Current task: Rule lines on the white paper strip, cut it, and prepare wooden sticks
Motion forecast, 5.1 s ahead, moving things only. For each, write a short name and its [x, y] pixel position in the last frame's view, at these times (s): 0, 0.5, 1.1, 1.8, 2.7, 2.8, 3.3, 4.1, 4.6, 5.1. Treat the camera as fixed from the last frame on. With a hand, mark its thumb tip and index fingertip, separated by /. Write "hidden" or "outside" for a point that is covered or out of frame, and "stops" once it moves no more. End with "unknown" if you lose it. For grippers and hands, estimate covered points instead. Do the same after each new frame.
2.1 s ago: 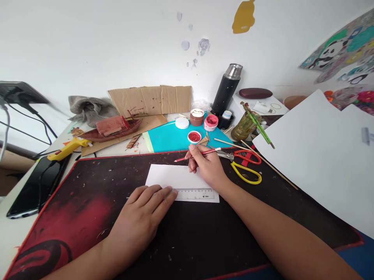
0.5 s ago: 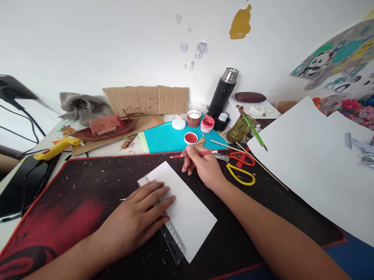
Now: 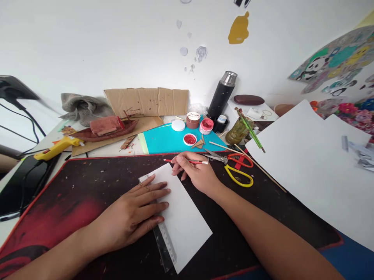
white paper strip: [175, 210] [175, 211] [167, 210] [180, 198] [182, 185] [182, 184] [153, 205] [149, 211] [138, 206] [128, 203]
clear plastic ruler: [157, 222] [157, 219] [145, 211] [166, 202] [169, 196] [164, 199] [128, 169] [140, 165] stops
red pencil: [186, 162] [184, 164] [183, 165] [187, 161] [190, 158] [190, 157] [177, 177] [188, 161] [187, 164] [186, 163]
left hand: [158, 215]/[170, 207] [161, 274]/[183, 224] [143, 211]/[158, 197] [168, 215]/[173, 193] [167, 205]/[171, 186] [166, 206]/[169, 187] [148, 201]/[146, 174] [152, 219]/[161, 180] [129, 213]/[146, 189] [137, 169]/[135, 165]
right hand: [176, 154]/[173, 164] [174, 159]/[168, 166] [173, 161]/[168, 166] [178, 155]/[173, 163] [181, 155]/[178, 162] [182, 155]/[179, 161] [167, 173]/[163, 178] [178, 159]/[173, 162] [176, 161]/[172, 164] [176, 161]/[171, 165]

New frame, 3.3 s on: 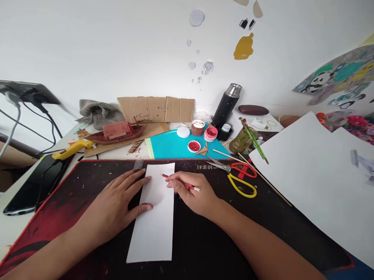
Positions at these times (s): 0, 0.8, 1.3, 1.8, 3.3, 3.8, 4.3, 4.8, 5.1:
white paper strip: [155, 210] [151, 215] [141, 210] [132, 206] [135, 206] [142, 205] [139, 196] [144, 197] [144, 197]
clear plastic ruler: [134, 173] [147, 170] [147, 170] [145, 170] [156, 189] [155, 187] [147, 189] [152, 187] [153, 185]
red pencil: [181, 183] [192, 168] [190, 170] [190, 170] [181, 180] [182, 177] [184, 176] stops
left hand: [151, 205]/[151, 178] [155, 223]/[165, 185] [134, 216]/[150, 193] [142, 172]/[140, 169] [150, 205]/[155, 193] [158, 217]/[162, 191] [158, 214]/[161, 194] [159, 215]/[166, 194] [160, 215]/[167, 193]
right hand: [171, 179]/[168, 183] [182, 166]/[177, 168] [181, 167]/[176, 170] [180, 168]/[175, 171] [172, 187]/[169, 184] [174, 183]/[170, 180] [176, 180]/[173, 178] [176, 177]/[173, 178] [176, 176]/[173, 178]

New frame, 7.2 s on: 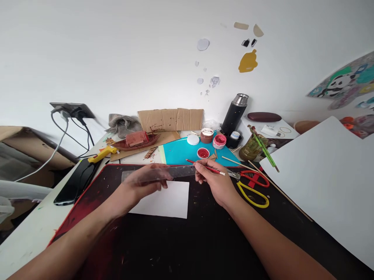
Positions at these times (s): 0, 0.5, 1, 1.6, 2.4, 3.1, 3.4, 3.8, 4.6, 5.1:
white paper strip: [160, 200] [160, 200] [160, 200] [160, 200] [160, 200] [160, 200] [160, 200] [160, 200] [155, 192] [153, 195]
clear plastic ruler: [159, 173] [159, 179] [164, 176] [168, 206] [176, 193] [179, 191] [181, 189] [181, 186] [186, 184] [181, 183]
red pencil: [206, 167] [203, 166] [209, 164] [209, 165] [202, 170] [201, 171] [202, 170] [202, 170] [200, 172] [198, 173]
left hand: [164, 182]/[169, 168] [156, 183]/[160, 183] [136, 165]/[153, 164] [148, 195]/[153, 190] [159, 189]/[161, 188] [163, 210]/[178, 197] [165, 210]/[180, 193] [166, 202]/[176, 192] [171, 210]/[180, 192] [170, 210]/[174, 187]
right hand: [194, 163]/[194, 168] [197, 160]/[192, 166] [197, 161]/[197, 163] [200, 158]/[197, 164] [192, 164]/[191, 173] [192, 164]/[190, 171] [192, 163]/[191, 171] [193, 165]/[191, 172] [190, 167]/[188, 174] [190, 168]/[188, 175]

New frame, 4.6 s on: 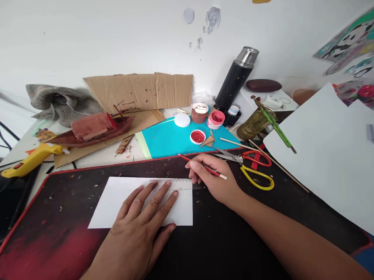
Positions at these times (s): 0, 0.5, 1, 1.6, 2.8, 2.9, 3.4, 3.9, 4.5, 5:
white paper strip: [143, 201] [140, 207] [141, 205] [141, 208] [142, 208] [142, 208] [140, 212] stops
clear plastic ruler: [185, 184] [179, 183] [185, 184] [185, 184] [190, 183] [190, 183] [188, 183] [188, 183] [192, 186] [193, 186]
left hand: [169, 219]/[178, 193] [168, 219]/[169, 190] [168, 219]/[176, 192] [166, 219]/[174, 193] [167, 221]/[175, 192] [167, 221]/[171, 191] [172, 226]/[163, 192] [168, 223]/[164, 195] [165, 222]/[173, 196] [165, 222]/[173, 196]

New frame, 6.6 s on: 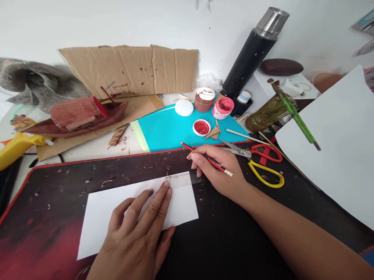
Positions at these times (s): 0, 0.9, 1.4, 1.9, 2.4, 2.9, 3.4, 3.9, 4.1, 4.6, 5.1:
white paper strip: [139, 211] [139, 211] [139, 211] [139, 211] [139, 211] [139, 211] [148, 211] [145, 208] [143, 216] [155, 218] [157, 227]
clear plastic ruler: [193, 178] [194, 178] [193, 178] [193, 178] [194, 178] [196, 180] [191, 178] [190, 176] [190, 177] [191, 184] [176, 214]
red pencil: [206, 159] [205, 158] [205, 158] [204, 157] [204, 157] [205, 165] [195, 172] [195, 172] [198, 171] [206, 182] [189, 199]
left hand: [165, 221]/[173, 190] [166, 221]/[172, 190] [166, 222]/[172, 190] [167, 223]/[174, 190] [166, 222]/[173, 190] [167, 221]/[173, 190] [156, 227]/[159, 187] [142, 221]/[141, 179] [142, 220]/[139, 180] [139, 213]/[129, 170] [158, 251]/[179, 231]
right hand: [191, 154]/[189, 162] [190, 154]/[187, 161] [189, 154]/[187, 162] [189, 153]/[187, 162] [189, 154]/[187, 162] [190, 170]/[186, 167] [188, 186]/[182, 178] [191, 178]/[186, 178] [192, 178]/[189, 181] [192, 187]/[195, 194] [178, 203]/[173, 209]

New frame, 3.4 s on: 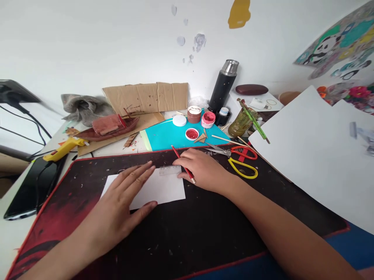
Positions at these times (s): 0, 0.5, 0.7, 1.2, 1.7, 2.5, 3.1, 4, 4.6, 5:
white paper strip: [147, 189] [146, 192] [144, 199] [153, 199] [154, 198] [157, 200] stops
clear plastic ruler: [181, 169] [180, 168] [180, 167] [176, 165] [166, 186] [171, 184] [168, 179] stops
red pencil: [183, 164] [184, 165] [186, 163] [187, 164] [175, 176] [186, 160] stops
left hand: [152, 199]/[155, 168] [143, 199]/[144, 169] [143, 197]/[143, 170] [141, 189]/[136, 161] [152, 209]/[168, 198] [147, 205]/[164, 190] [157, 198]/[160, 182] [156, 200]/[160, 180] [157, 198]/[161, 180] [159, 198]/[161, 181]
right hand: [178, 175]/[174, 168] [181, 169]/[177, 169] [181, 169]/[179, 170] [177, 168]/[178, 171] [167, 178]/[164, 182] [177, 161]/[175, 164] stops

